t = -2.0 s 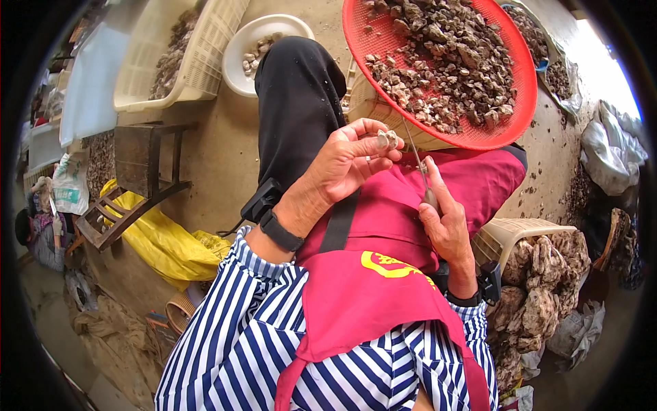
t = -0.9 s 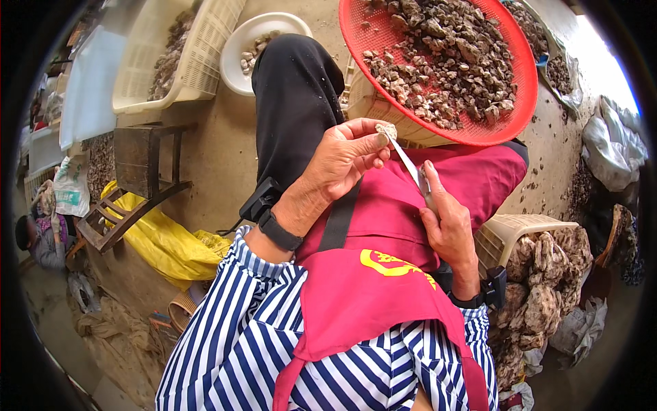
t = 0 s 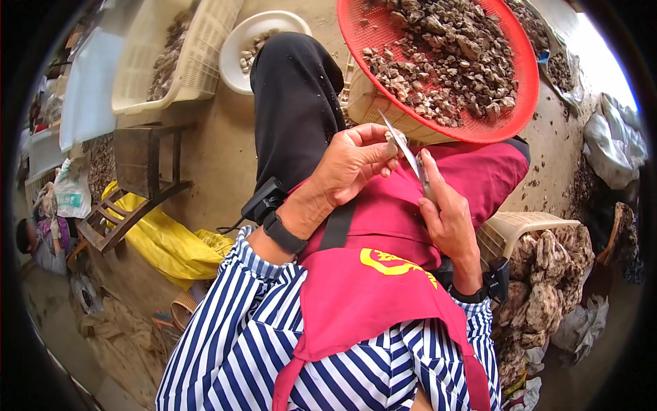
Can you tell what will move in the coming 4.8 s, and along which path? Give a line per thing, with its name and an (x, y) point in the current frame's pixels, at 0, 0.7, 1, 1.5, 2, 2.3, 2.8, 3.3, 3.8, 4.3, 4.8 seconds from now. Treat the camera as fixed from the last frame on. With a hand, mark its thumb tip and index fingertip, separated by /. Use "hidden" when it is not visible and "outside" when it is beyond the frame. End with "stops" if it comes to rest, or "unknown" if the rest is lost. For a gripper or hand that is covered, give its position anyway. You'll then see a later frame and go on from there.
knife with pale handle: (419, 173) (413, 166) (418, 170) (441, 166) (438, 157) (433, 161) (430, 154) (491, 165) (511, 172) stops
small pale root chunk: (394, 140) (397, 144) (393, 138) (355, 99) hidden hidden hidden hidden hidden hidden hidden
tiny pale root fragment: hidden hidden hidden (436, 152) (428, 142) (421, 140) (422, 131) (424, 104) (426, 104) (422, 101) (420, 105)
left hand: (393, 144)/(398, 136) (396, 148)/(401, 140) (390, 140)/(396, 133) (348, 98)/(352, 101) (355, 88)/(366, 83) (423, 145)/(423, 135) (422, 129)/(420, 125) (419, 104)/(421, 95) (422, 104)/(424, 99) (419, 98)/(425, 99) (416, 101)/(421, 97)
right hand: (423, 203)/(428, 155) (417, 197)/(422, 150) (421, 199)/(426, 152) (438, 188)/(445, 150) (437, 182)/(430, 142) (433, 188)/(424, 143) (429, 178)/(427, 139) (488, 173)/(491, 149) (511, 175)/(511, 157) stops

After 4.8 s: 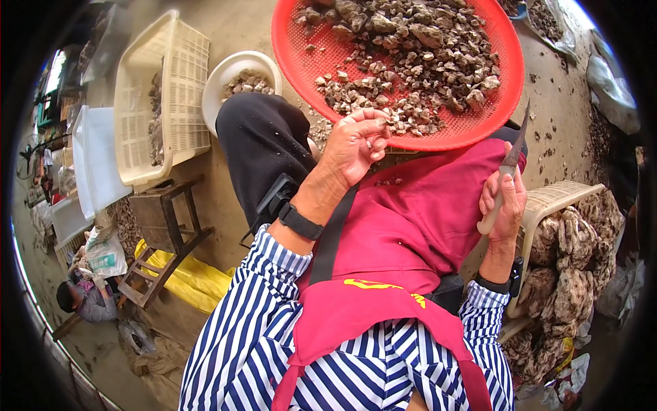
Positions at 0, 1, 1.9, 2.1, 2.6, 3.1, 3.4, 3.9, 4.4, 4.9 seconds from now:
tiny pale root fragment: (387, 123) (374, 130) hidden hidden hidden hidden hidden hidden hidden hidden
left hand: (381, 121)/(386, 114) (374, 126)/(387, 111) (341, 114)/(351, 91) (207, 92)/(204, 75) (365, 73)/(373, 60) (366, 97)/(372, 95) (379, 83)/(385, 79) (400, 90)/(412, 84) (384, 81)/(386, 81) (390, 81)/(394, 84)

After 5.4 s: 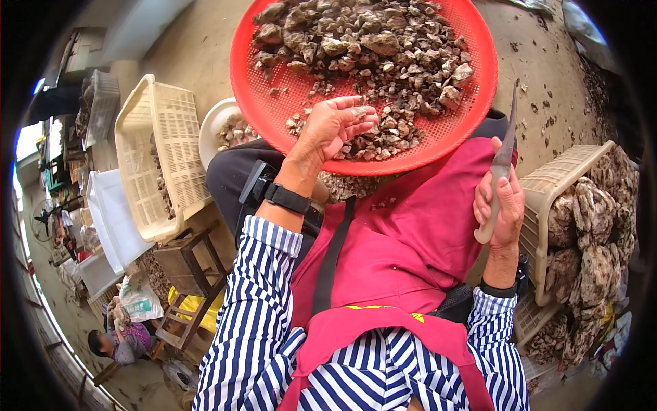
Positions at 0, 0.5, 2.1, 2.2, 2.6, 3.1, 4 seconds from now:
knife with pale handle: (501, 164) (501, 164) (497, 162) (499, 162) (500, 161) (501, 161) (386, 212)
small brown and white root chunk: hidden hidden hidden hidden (342, 124) (354, 121) (331, 174)
left hand: (358, 105)/(363, 100) (369, 111)/(368, 101) (353, 131)/(354, 120) (352, 131)/(355, 123) (336, 126)/(337, 122) (347, 127)/(354, 106) (326, 174)/(326, 166)
right hand: (506, 175)/(494, 143) (506, 173)/(494, 142) (498, 168)/(489, 140) (501, 169)/(491, 140) (503, 169)/(493, 139) (504, 168)/(494, 139) (395, 232)/(381, 188)

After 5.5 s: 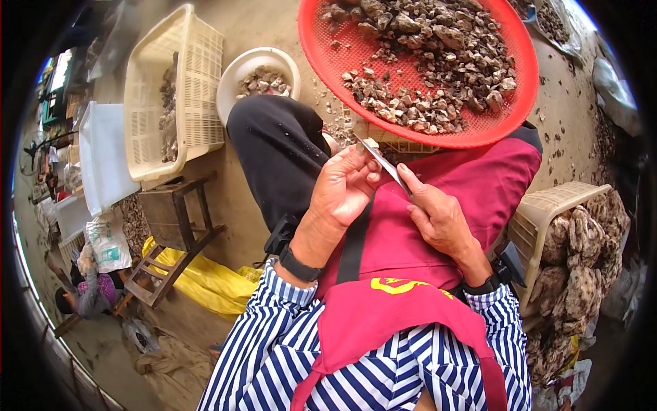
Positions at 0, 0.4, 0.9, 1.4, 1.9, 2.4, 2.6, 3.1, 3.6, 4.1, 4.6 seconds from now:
knife with pale handle: (403, 186) (402, 173) (416, 183) (419, 189) (419, 190) (413, 194) (414, 193) (408, 189) (419, 194) (422, 197) (417, 187)
small brown and white root chunk: (371, 145) (378, 156) (389, 164) (392, 172) (395, 176) (382, 159) (384, 160) (394, 165) (389, 163) (389, 162) (393, 166)
left hand: (357, 146)/(364, 143) (371, 152)/(376, 148) (384, 162)/(383, 153) (384, 169)/(383, 159) (391, 175)/(392, 165) (373, 154)/(379, 146) (374, 155)/(381, 148) (386, 164)/(390, 154) stops
right hand: (411, 210)/(403, 167) (412, 197)/(406, 155) (427, 205)/(416, 161) (428, 212)/(415, 168) (427, 212)/(415, 169) (421, 217)/(410, 174) (422, 213)/(413, 173) (421, 210)/(409, 169) (426, 217)/(416, 173) (431, 217)/(418, 175) (426, 210)/(419, 168)

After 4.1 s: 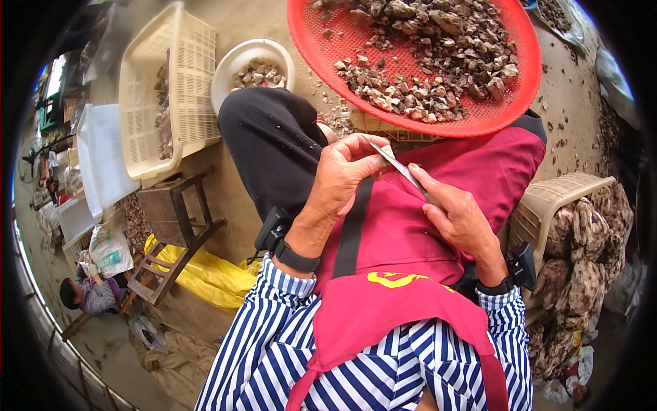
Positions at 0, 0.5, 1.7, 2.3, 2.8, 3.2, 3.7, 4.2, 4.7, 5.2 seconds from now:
knife with pale handle: (421, 189) (415, 178) (427, 174) (421, 182) (500, 174) (519, 170) (523, 170) (521, 171) (523, 169) (522, 166)
small brown and white root chunk: (386, 153) (391, 157) (388, 158) (373, 149) hidden hidden hidden hidden hidden hidden
left hand: (385, 159)/(385, 143) (384, 154)/(388, 144) (387, 162)/(388, 146) (372, 151)/(373, 137) (247, 79)/(243, 68) (443, 103)/(449, 92) (414, 88)/(415, 81) (452, 102)/(453, 88) (455, 93)/(453, 85) (444, 34)/(441, 27)
right hand: (430, 209)/(417, 165) (426, 203)/(418, 158) (434, 198)/(428, 155) (430, 205)/(421, 164) (489, 182)/(500, 143) (509, 176)/(525, 146) (512, 179)/(526, 148) (511, 183)/(525, 151) (511, 182)/(525, 149) (515, 174)/(526, 144)

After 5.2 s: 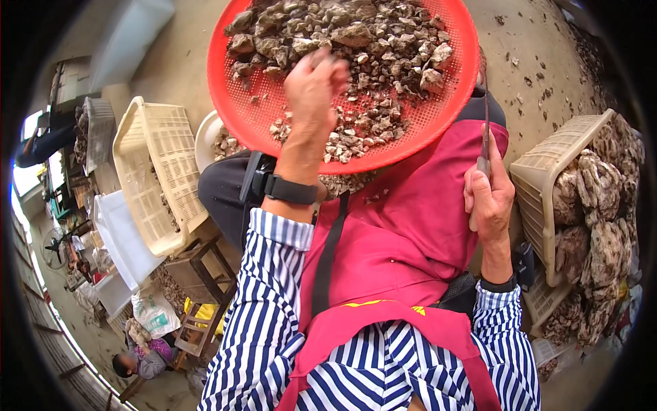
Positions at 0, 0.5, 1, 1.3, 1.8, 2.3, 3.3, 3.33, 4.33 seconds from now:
knife with pale handle: (485, 159) (490, 156) (490, 154) (487, 151) (387, 193) (379, 208) (362, 217) (362, 218) (351, 219)
small mottled root chunk: hidden (365, 60) (358, 87) (350, 113) (332, 154) (320, 176) (303, 200) (303, 201) (320, 208)
left hand: (347, 55)/(346, 46) (364, 67)/(361, 54) (356, 88)/(356, 81) (342, 110)/(342, 101) (325, 158)/(328, 146) (309, 181)/(312, 170) (300, 206)/(298, 197) (300, 206)/(298, 197) (319, 212)/(317, 200)
right hand: (476, 173)/(483, 132) (482, 168)/(488, 129) (483, 166)/(489, 128) (480, 163)/(487, 124) (401, 215)/(385, 176) (400, 233)/(376, 198) (391, 236)/(359, 207) (392, 238)/(360, 208) (367, 238)/(343, 201)

